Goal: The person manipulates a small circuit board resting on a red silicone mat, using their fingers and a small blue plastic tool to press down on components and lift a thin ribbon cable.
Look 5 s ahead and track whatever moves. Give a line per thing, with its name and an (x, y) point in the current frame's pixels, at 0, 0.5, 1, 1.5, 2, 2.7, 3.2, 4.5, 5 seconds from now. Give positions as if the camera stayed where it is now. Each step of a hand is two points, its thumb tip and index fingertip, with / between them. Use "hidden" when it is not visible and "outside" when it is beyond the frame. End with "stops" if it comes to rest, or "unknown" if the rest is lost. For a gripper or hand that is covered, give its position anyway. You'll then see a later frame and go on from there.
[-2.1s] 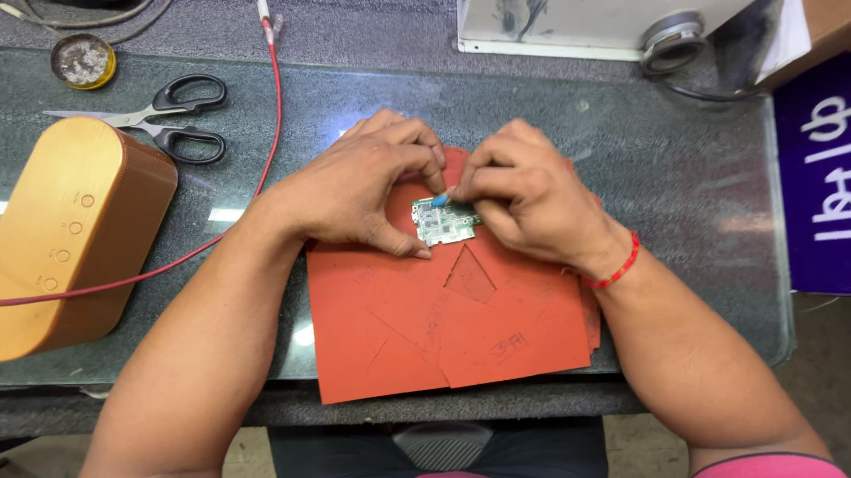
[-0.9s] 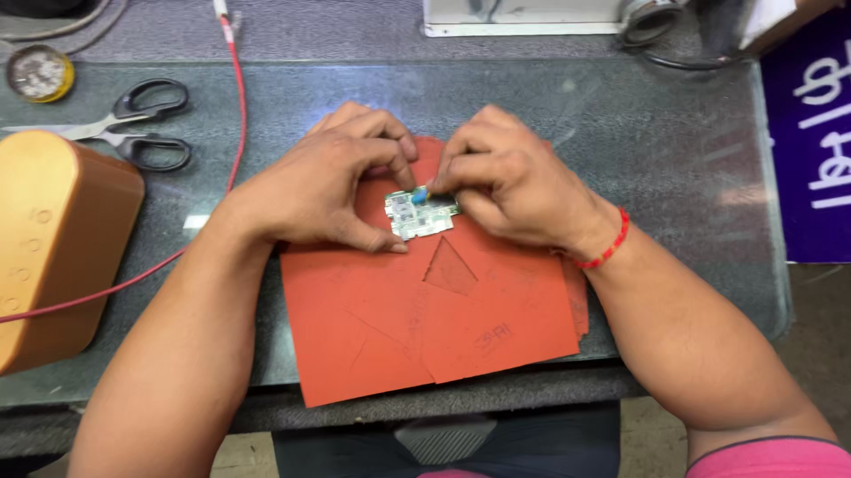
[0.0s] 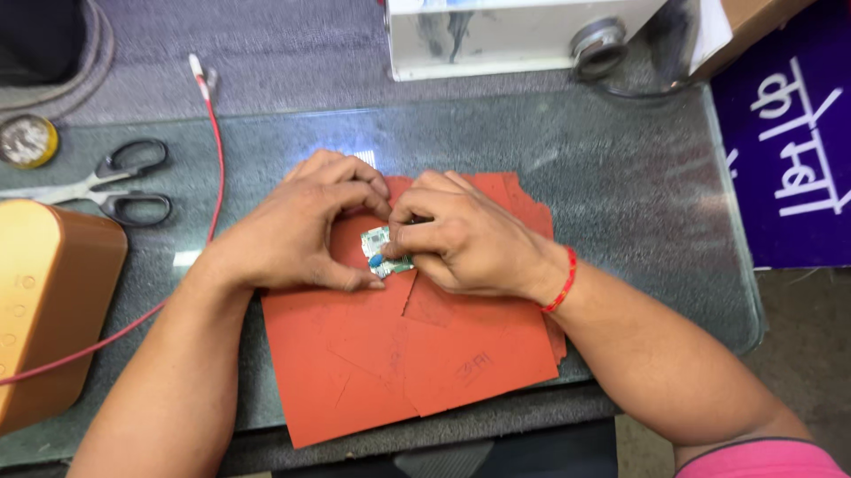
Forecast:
small green circuit board: (386, 250) (398, 243) (404, 242) (397, 250) (387, 253) (395, 245) (391, 247) (402, 246) (403, 288)
blue brush tool with yellow-green handle: (379, 259) (418, 252) (433, 232) (396, 240) (366, 257) (384, 227) (377, 224) (414, 228) (428, 263)
left hand: (376, 285)/(385, 217) (375, 285)/(384, 228) (376, 285)/(386, 227) (371, 289)/(383, 223) (373, 289)/(395, 201) (375, 289)/(388, 220) (369, 285)/(387, 207) (386, 281)/(386, 226) (395, 324)/(368, 268)
right hand: (420, 238)/(403, 244) (442, 241)/(434, 242) (468, 214)/(458, 217) (434, 232)/(412, 235) (402, 240)/(384, 249) (420, 241)/(395, 251) (417, 234)/(397, 246) (448, 227)/(429, 227) (465, 281)/(437, 258)

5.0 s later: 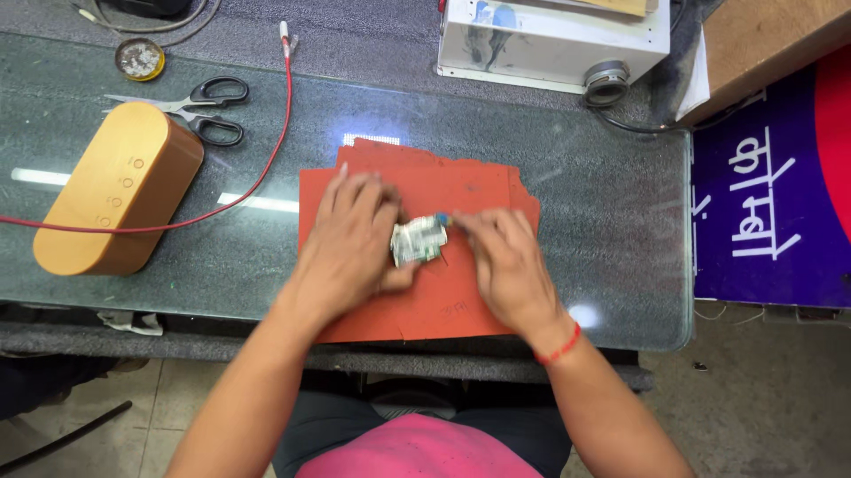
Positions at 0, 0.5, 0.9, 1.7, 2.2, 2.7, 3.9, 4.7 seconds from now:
small green circuit board: (419, 240) (430, 281) (419, 280) (420, 278) (413, 282) (411, 279) (408, 276) (404, 277)
blue brush tool with yellow-green handle: (445, 219) (458, 281) (453, 288) (456, 293) (471, 287) (446, 275) (426, 256) (419, 276)
left hand: (406, 267)/(395, 213) (402, 327)/(392, 283) (340, 477)/(331, 462) (401, 304)/(393, 253) (401, 306)/(382, 267) (401, 305)/(383, 266) (393, 306)/(375, 268) (394, 303)/(377, 261)
right hand: (473, 241)/(454, 216) (466, 300)/(432, 276) (472, 302)/(436, 273) (467, 304)/(434, 273) (475, 303)/(457, 272) (459, 291)/(430, 271) (450, 273)/(425, 266) (426, 279)/(403, 273)

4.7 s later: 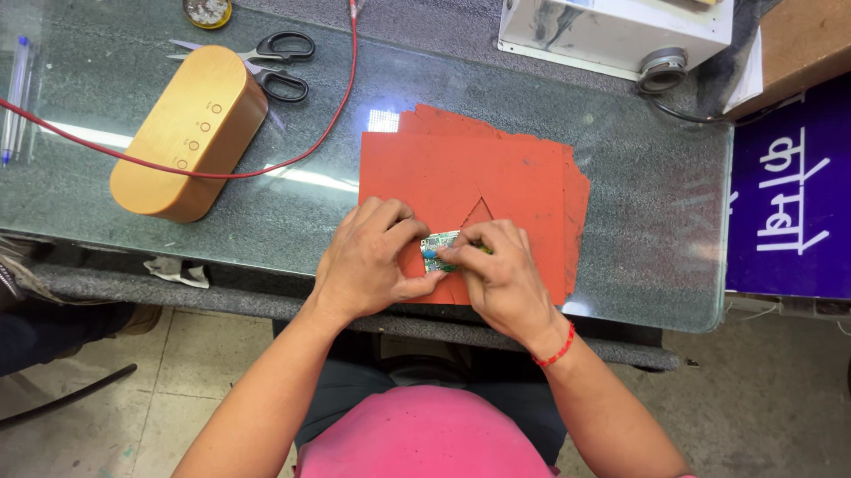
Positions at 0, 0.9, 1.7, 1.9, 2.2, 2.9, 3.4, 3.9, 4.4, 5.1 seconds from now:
blue brush tool with yellow-green handle: (459, 250) (463, 246) (476, 246) (487, 287) (486, 283) (489, 258) (477, 293) (474, 280) (475, 276) (473, 258)
right hand: (465, 253)/(445, 246) (487, 256)/(468, 251) (490, 286)/(471, 248) (479, 292)/(472, 252) (479, 276)/(476, 240) (476, 281)/(473, 247) (472, 285)/(468, 250) (472, 290)/(467, 256) (464, 286)/(461, 251) (465, 283)/(461, 251)

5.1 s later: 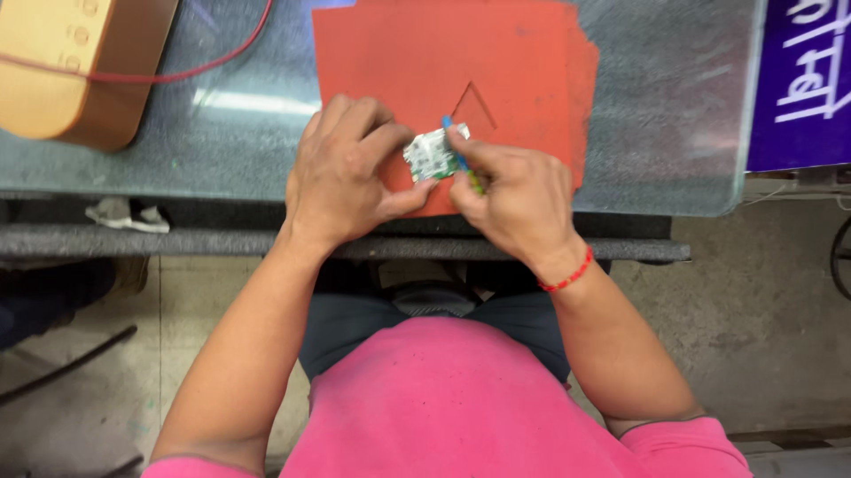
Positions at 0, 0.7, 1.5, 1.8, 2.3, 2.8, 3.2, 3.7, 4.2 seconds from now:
small green circuit board: (435, 154) (434, 149) (423, 143) (432, 145) (431, 146) (432, 141) (431, 137) (430, 153) (430, 143)
blue brush tool with yellow-green handle: (461, 161) (472, 135) (440, 136) (467, 150) (457, 140) (455, 140) (463, 123) (457, 127) (466, 122)
left hand: (427, 186)/(407, 142) (424, 175)/(405, 130) (415, 186)/(408, 169) (419, 193)/(411, 175) (415, 189)/(413, 173) (413, 186)/(414, 169) (409, 184)/(411, 166) (413, 190)/(395, 126) (425, 174)/(395, 127)
right hand: (452, 192)/(445, 152) (486, 148)/(455, 133) (446, 153)/(413, 147) (476, 149)/(451, 145) (468, 142)/(440, 131) (481, 136)/(453, 132) (486, 142)/(458, 137) (485, 144)/(456, 141) (489, 145)/(467, 129)

